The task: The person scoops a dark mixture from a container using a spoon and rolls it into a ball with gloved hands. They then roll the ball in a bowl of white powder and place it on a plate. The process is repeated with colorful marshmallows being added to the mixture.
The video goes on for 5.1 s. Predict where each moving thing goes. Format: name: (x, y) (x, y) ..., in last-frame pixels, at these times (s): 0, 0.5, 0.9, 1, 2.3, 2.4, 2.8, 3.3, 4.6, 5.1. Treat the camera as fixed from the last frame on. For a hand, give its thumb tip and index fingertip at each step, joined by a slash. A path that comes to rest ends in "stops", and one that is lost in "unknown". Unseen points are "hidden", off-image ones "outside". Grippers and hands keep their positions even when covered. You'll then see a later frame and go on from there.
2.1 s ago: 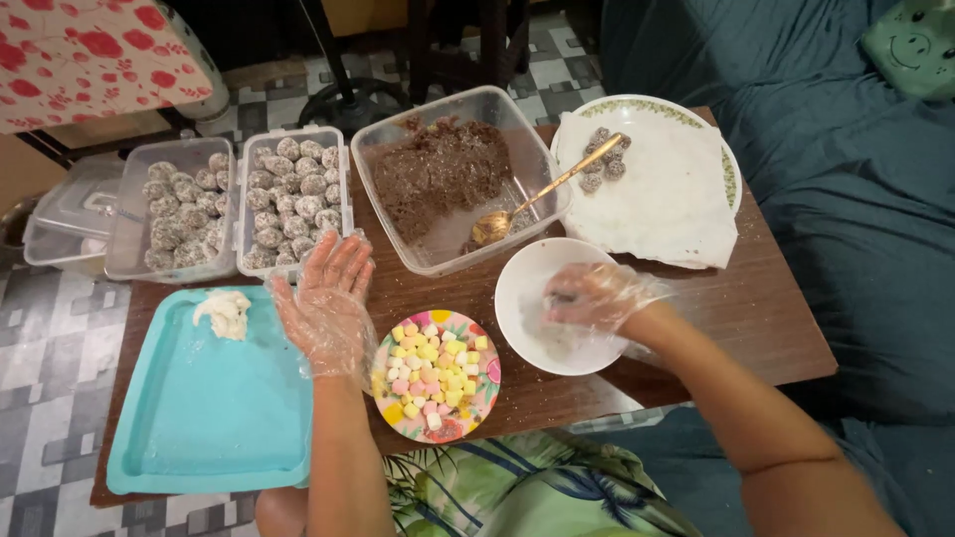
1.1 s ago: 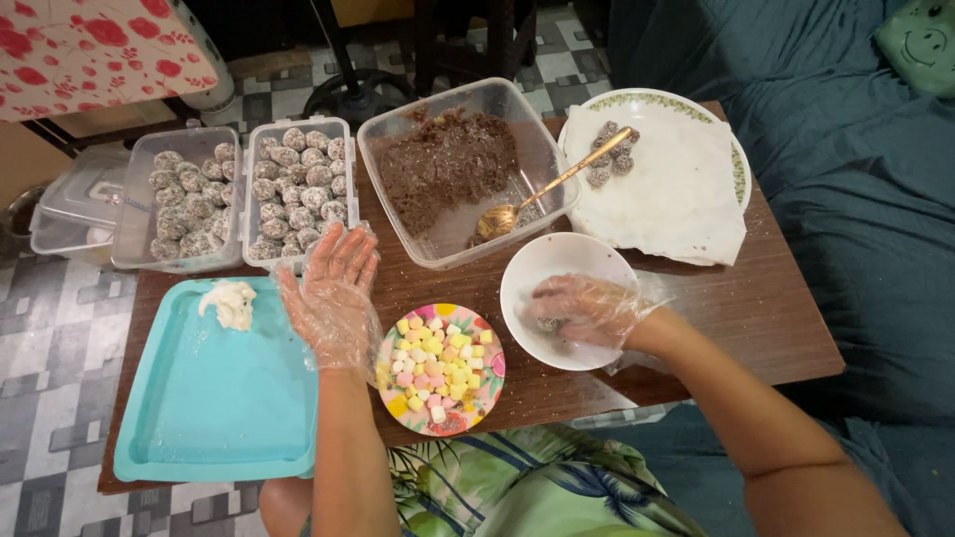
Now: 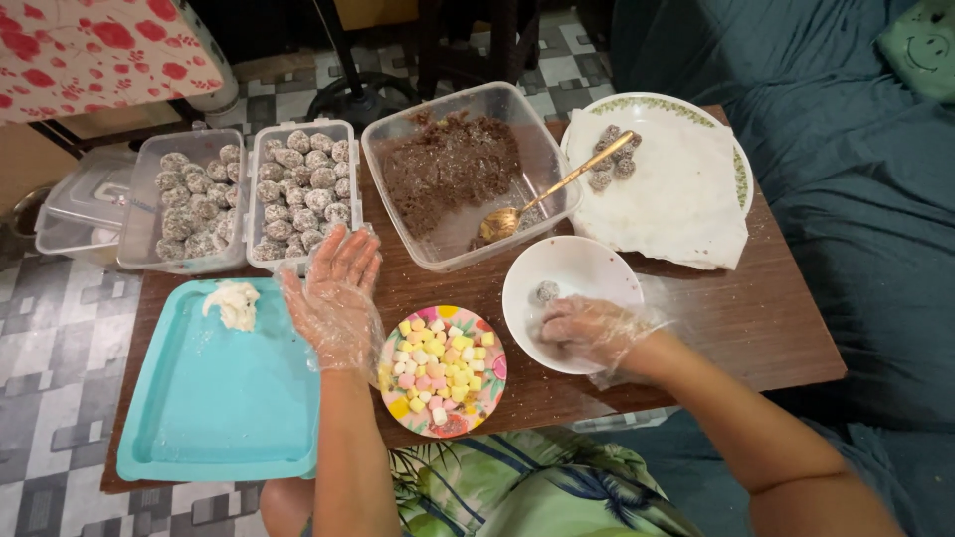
powder-coated chocolate ball: (545, 294) (537, 294) (532, 294) (533, 300) (535, 302) (531, 301) (534, 296) hidden (618, 184) (616, 188)
right hand: (553, 354)/(543, 343) (556, 291)/(545, 286) (547, 303)/(536, 297) (547, 309)/(533, 298) (542, 312)/(530, 309) (544, 307)/(540, 298) (543, 301)/(540, 297) (533, 311)/(526, 315) (619, 186)/(619, 170) (621, 188)/(618, 181)

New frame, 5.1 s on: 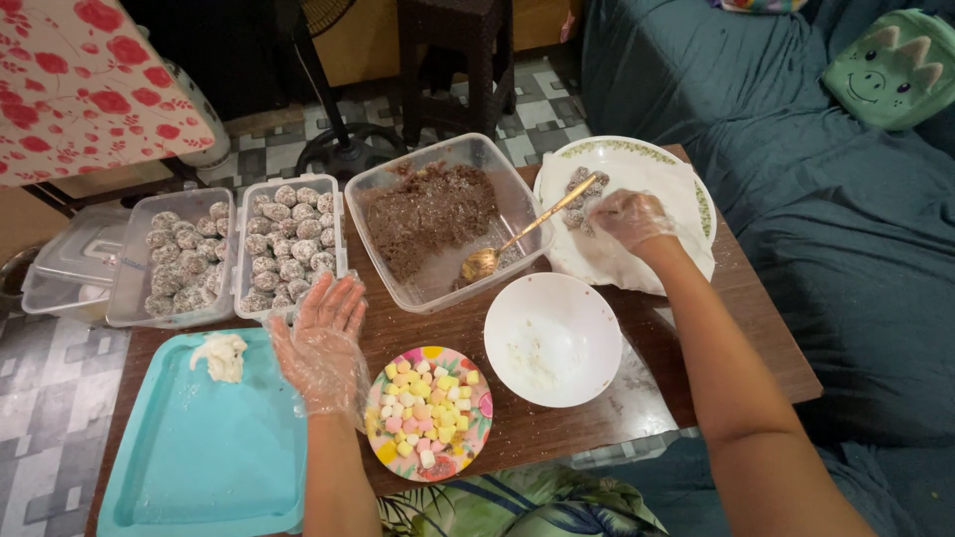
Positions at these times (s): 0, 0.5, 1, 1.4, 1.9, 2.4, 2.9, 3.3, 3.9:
right hand: (595, 225)/(592, 218) (592, 225)/(591, 213) (576, 225)/(588, 217) (588, 224)/(583, 209) (584, 240)/(605, 220) (595, 235)/(588, 215) (599, 229)/(601, 214) (580, 226)/(594, 221) (618, 224)/(612, 200)

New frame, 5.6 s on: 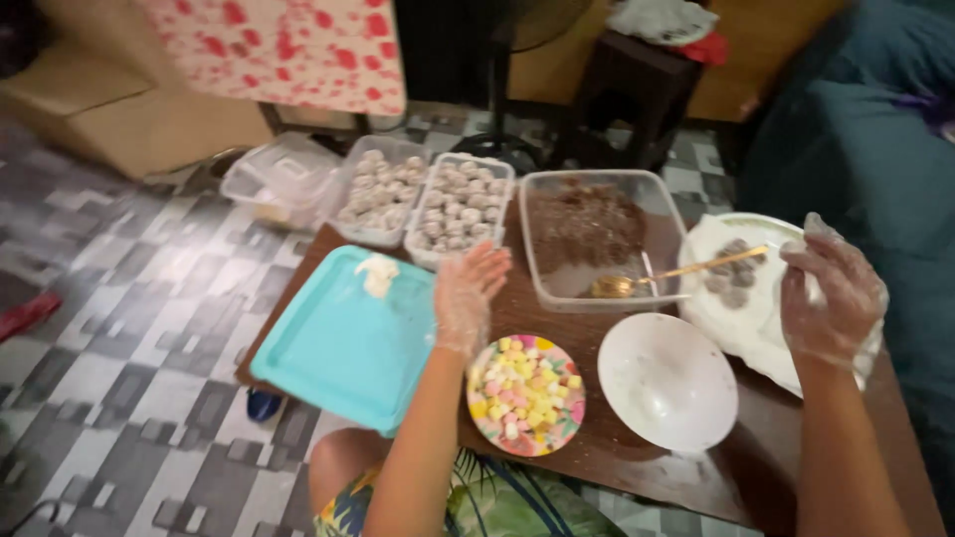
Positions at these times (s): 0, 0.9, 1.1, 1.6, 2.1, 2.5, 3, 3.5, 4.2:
gold spoon: (679, 272) (638, 231) (635, 230) (589, 241) (602, 279) (601, 232) (592, 278) (579, 246) (611, 293)
left hand: (444, 255)/(490, 243) (501, 287)/(518, 265) (500, 292)/(520, 268) (537, 306)/(522, 269) (544, 304)/(527, 267) stops
right hand: (794, 256)/(778, 253) (679, 224)/(679, 231) (674, 215)/(674, 222) (617, 233)/(592, 232) (614, 269)/(614, 262) (697, 199)/(692, 192) (666, 190)/(653, 190) (611, 234)/(579, 233) (635, 273)/(647, 283)

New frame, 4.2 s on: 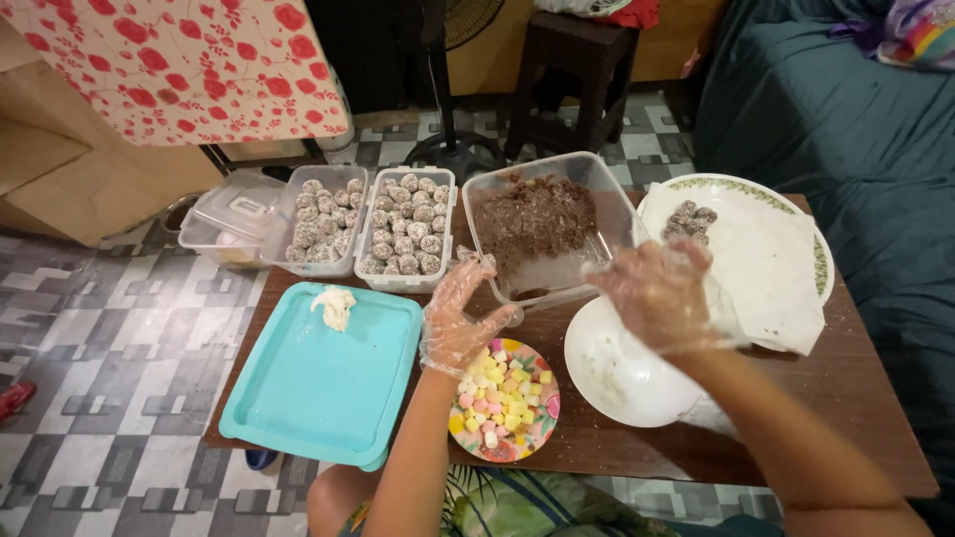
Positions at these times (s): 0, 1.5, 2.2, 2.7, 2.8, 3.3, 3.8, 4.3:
gold spoon: (579, 288) (580, 298) (584, 300) (612, 293) (605, 287) (593, 270) (606, 278) (586, 291)
scoop of chocolate mixture: (527, 295) (528, 297) (530, 298) (545, 293) (535, 291) (532, 293) (537, 321) (517, 327)
left hand: (514, 308)/(490, 271) (518, 310)/(491, 272) (519, 309)/(493, 271) (519, 304)/(493, 269) (520, 306)/(494, 267) (521, 270)/(537, 260) (540, 313)/(551, 298) (519, 320)/(527, 309)
right hand: (598, 267)/(612, 276) (630, 322)/(616, 315) (638, 318)/(626, 315) (671, 291)/(647, 279) (653, 281)/(647, 279) (624, 263)/(616, 254) (634, 280)/(630, 270) (622, 280)/(612, 281)

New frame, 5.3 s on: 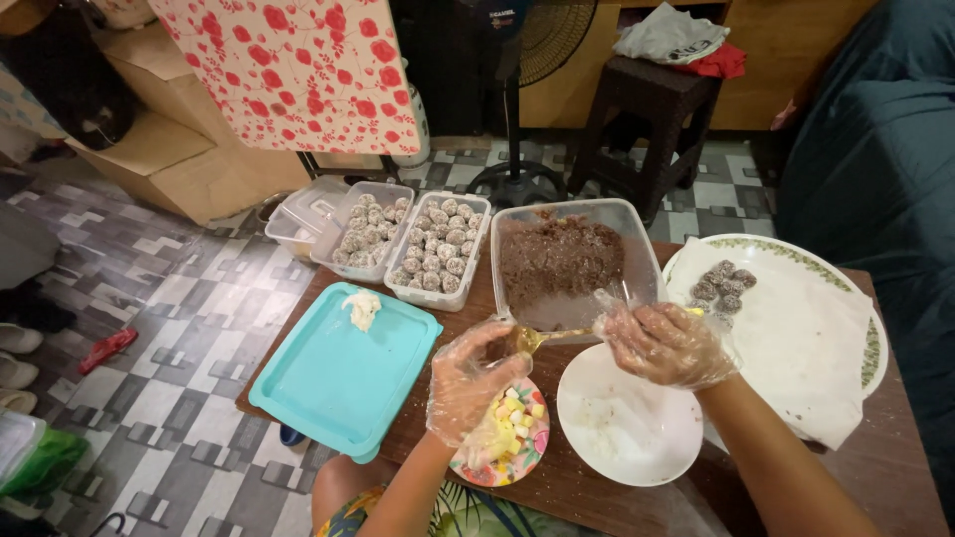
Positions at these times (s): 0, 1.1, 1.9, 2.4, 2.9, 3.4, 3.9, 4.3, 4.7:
gold spoon: (582, 331) (576, 339) (571, 341) (570, 344) (603, 269) (572, 272) (570, 300) (598, 327) (609, 308)
scoop of chocolate mixture: (500, 349) (490, 354) (492, 367) (492, 369) hidden hidden hidden hidden hidden
left hand: (537, 362)/(514, 329) (503, 340)/(504, 329) (498, 352)/(514, 341) (493, 358)/(500, 344) (473, 332)/(473, 331) (489, 300)/(496, 289) (508, 306)/(510, 284) (515, 304)/(513, 283) (514, 290)/(514, 280)
right hand: (609, 343)/(616, 335) (620, 328)/(608, 334) (619, 329)/(604, 331) (616, 335)/(603, 335) (651, 260)/(639, 256) (620, 280)/(594, 273) (597, 306)/(581, 306) (657, 274)/(650, 271) (627, 302)/(644, 302)

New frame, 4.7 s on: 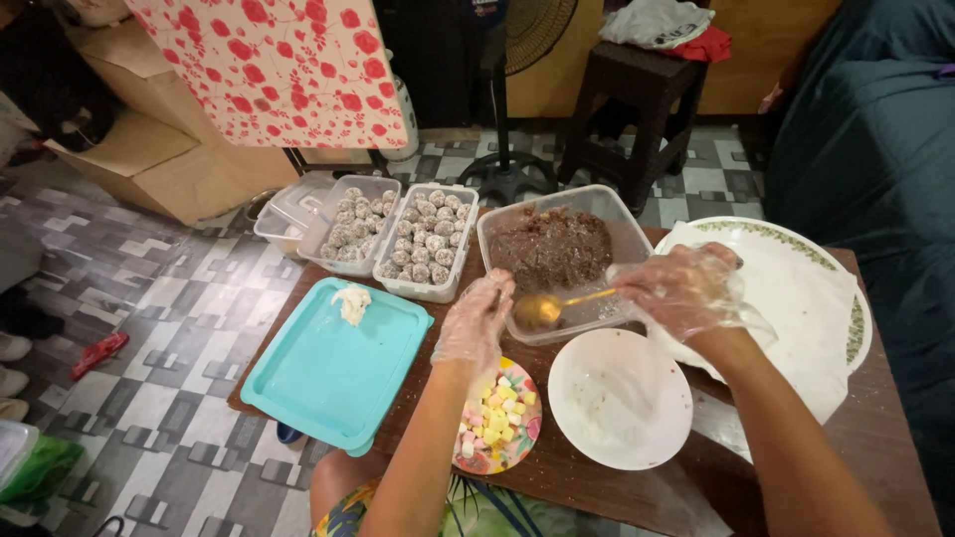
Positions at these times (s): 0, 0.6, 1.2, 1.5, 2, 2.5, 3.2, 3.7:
gold spoon: (594, 295) (565, 273) (565, 277) (570, 284) (570, 291) (567, 298) (571, 283) (545, 303)
scoop of chocolate mixture: hidden (496, 289) (497, 297) (501, 306) (501, 310) (495, 319) (489, 347) (470, 324)
left hand: (499, 281)/(499, 270) (477, 285)/(510, 286) (478, 289)/(512, 291) (484, 299)/(520, 296) (484, 318)/(513, 311) (482, 312)/(496, 309) (481, 316)/(488, 323) (464, 308)/(467, 290)
right hand: (612, 288)/(628, 289) (598, 275)/(606, 270) (595, 272)/(598, 272) (603, 278)/(602, 277) (629, 277)/(629, 283) (622, 286)/(620, 291) (630, 277)/(623, 273) (612, 314)/(582, 307)

